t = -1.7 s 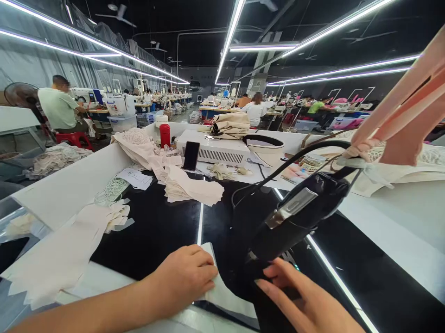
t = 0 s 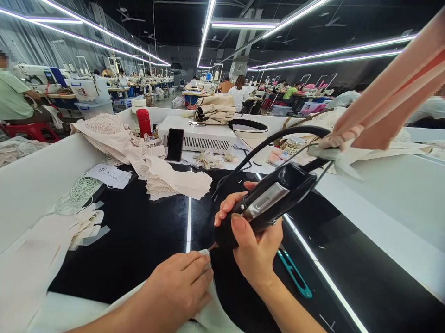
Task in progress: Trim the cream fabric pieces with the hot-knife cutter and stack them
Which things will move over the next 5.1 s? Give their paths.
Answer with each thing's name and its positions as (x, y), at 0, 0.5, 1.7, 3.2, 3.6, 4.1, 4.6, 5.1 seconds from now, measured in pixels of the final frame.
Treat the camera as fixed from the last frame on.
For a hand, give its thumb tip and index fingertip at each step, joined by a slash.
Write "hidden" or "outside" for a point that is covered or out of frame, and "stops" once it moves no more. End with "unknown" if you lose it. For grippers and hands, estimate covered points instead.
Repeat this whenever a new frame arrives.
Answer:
black hot-knife cutter: (268, 201) (267, 201) (262, 202) (261, 199) (299, 225) (284, 229) (280, 229) (279, 229)
cream fabric piece: (205, 314) (204, 316) (203, 316) (198, 319) (179, 264) (146, 265) (144, 259) (144, 255)
left hand: (217, 285)/(214, 270) (214, 287)/(212, 272) (214, 287)/(211, 271) (208, 280)/(207, 267) (174, 257)/(181, 243) (208, 299)/(210, 285) (199, 287)/(202, 270) (196, 288)/(199, 270)
right hand: (229, 209)/(245, 189) (229, 208)/(245, 191) (224, 207)/(239, 192) (224, 209)/(238, 192) (255, 236)/(266, 210) (246, 238)/(259, 214) (240, 238)/(260, 219) (244, 238)/(256, 224)

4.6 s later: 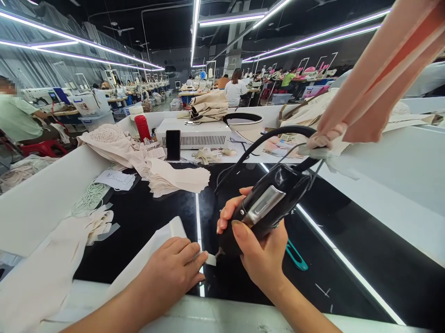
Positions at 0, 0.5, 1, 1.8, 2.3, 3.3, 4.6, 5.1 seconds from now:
black hot-knife cutter: (264, 206) (263, 207) (263, 209) (269, 210) (269, 209) (269, 205) (269, 214) (276, 214)
cream fabric piece: (153, 250) (152, 247) (153, 244) (153, 242) (153, 241) (154, 242) (164, 232) (174, 227)
left hand: (204, 270)/(206, 255) (201, 272)/(203, 255) (199, 261)/(206, 255) (203, 255)/(206, 259) (202, 253)/(208, 258) (200, 260)/(210, 261) (198, 259)/(206, 259) (198, 256)/(201, 257)
right hand: (227, 215)/(243, 198) (229, 214)/(241, 203) (228, 217)/(241, 207) (229, 220)/(243, 211) (230, 218)/(243, 209) (232, 212)/(246, 202) (231, 220)/(245, 208) (237, 223)/(248, 202)

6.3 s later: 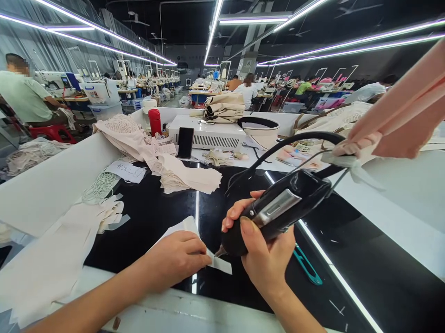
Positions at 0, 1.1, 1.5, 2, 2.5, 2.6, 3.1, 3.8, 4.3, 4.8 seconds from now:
black hot-knife cutter: (277, 209) (287, 222) (308, 227) (304, 228) (300, 206) (298, 199) (282, 205) (261, 200) (267, 196) (267, 196)
cream fabric piece: (182, 228) (183, 227) (183, 227) (184, 227) (184, 263) (184, 264) (185, 283) (179, 282) stops
left hand: (203, 261)/(209, 263) (205, 260)/(209, 264) (204, 260)/(209, 264) (206, 260)/(210, 263) (193, 249)/(200, 251) (192, 251)/(200, 254) (206, 255)/(215, 242) (204, 267)/(207, 244) (202, 268)/(206, 247) (203, 268)/(206, 247)
right hand: (239, 212)/(253, 198) (244, 227)/(257, 208) (262, 229)/(272, 209) (263, 231)/(274, 211) (259, 208)/(273, 195) (261, 203)/(275, 192) (250, 208)/(259, 202) (232, 206)/(240, 202) (237, 198)/(246, 194) (236, 201)/(244, 195)

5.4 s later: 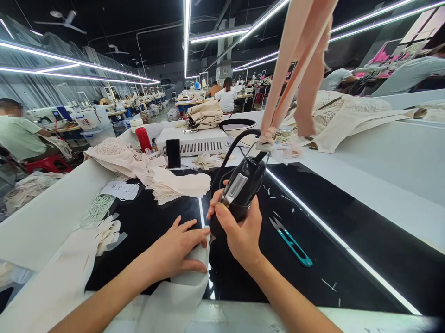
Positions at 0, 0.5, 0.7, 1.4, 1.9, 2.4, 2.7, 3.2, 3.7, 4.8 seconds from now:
black hot-knife cutter: (239, 192) (241, 196) (237, 198) (239, 205) (238, 205) (235, 205) (238, 205) (235, 206) (249, 201) (261, 209)
cream fabric piece: (179, 292) (178, 294) (177, 293) (174, 294) (171, 296) (171, 297) (172, 299) (173, 299) (173, 301) (178, 284)
left hand: (205, 274)/(207, 251) (204, 274)/(206, 252) (203, 273)/(206, 252) (201, 270)/(208, 249) (196, 268)/(204, 257) (196, 269)/(205, 256) (197, 271)/(206, 256) (195, 266)/(203, 252) (176, 269)/(196, 269) (189, 247)/(196, 248)
right hand: (213, 200)/(223, 194) (213, 205)/(223, 198) (212, 206)/(222, 202) (210, 214)/(222, 209) (210, 214)/(220, 208) (207, 214)/(216, 207) (209, 215)/(217, 206) (208, 217)/(216, 207) (219, 211)/(231, 196) (232, 218)/(237, 199)

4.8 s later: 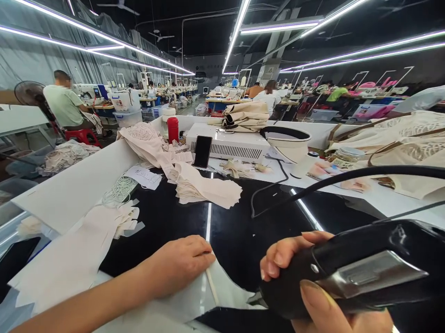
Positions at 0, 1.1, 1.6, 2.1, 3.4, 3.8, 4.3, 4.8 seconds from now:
black hot-knife cutter: (362, 273) (253, 197) (270, 205) (268, 209) (293, 229) (301, 239) (374, 279) (364, 268)
cream fabric piece: (188, 298) (198, 295) (196, 299) (193, 299) (188, 314) (186, 316) (174, 271) (169, 269)
left hand: (206, 260)/(213, 263) (203, 261)/(212, 262) (203, 265)/(212, 263) (201, 264)/(210, 265) (208, 280)/(219, 281) (207, 279)/(217, 283) (221, 292)/(232, 293) (213, 294)/(225, 295)
right hand: (301, 267)/(304, 238) (231, 203)/(246, 191) (243, 212)/(257, 197) (239, 214)/(253, 201) (250, 225)/(266, 212) (254, 232)/(270, 220) (293, 261)/(309, 240) (284, 254)/(301, 235)

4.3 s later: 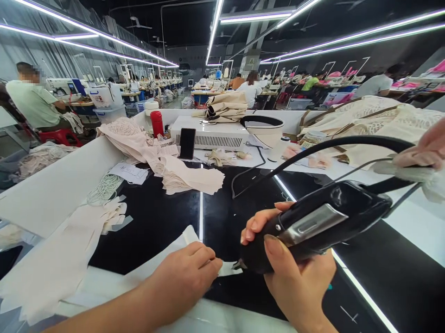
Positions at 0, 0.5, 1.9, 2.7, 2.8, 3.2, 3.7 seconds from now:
black hot-knife cutter: (313, 225) (306, 218) (286, 201) (365, 189) stops
cream fabric piece: (165, 257) (162, 257) (180, 283) (182, 285) (184, 283) (185, 263) (186, 202)
left hand: (210, 268)/(220, 268) (203, 272)/(214, 271) (195, 249)/(206, 248) (201, 237)/(198, 242) (200, 243)/(198, 242) (193, 229)/(180, 240) (180, 165)/(175, 178)
right hand: (262, 227)/(276, 208) (255, 222)/(270, 205) (239, 206)/(255, 196) (216, 238)/(205, 249) (214, 234)/(204, 240) (190, 220)/(186, 223) (189, 196)/(188, 199)

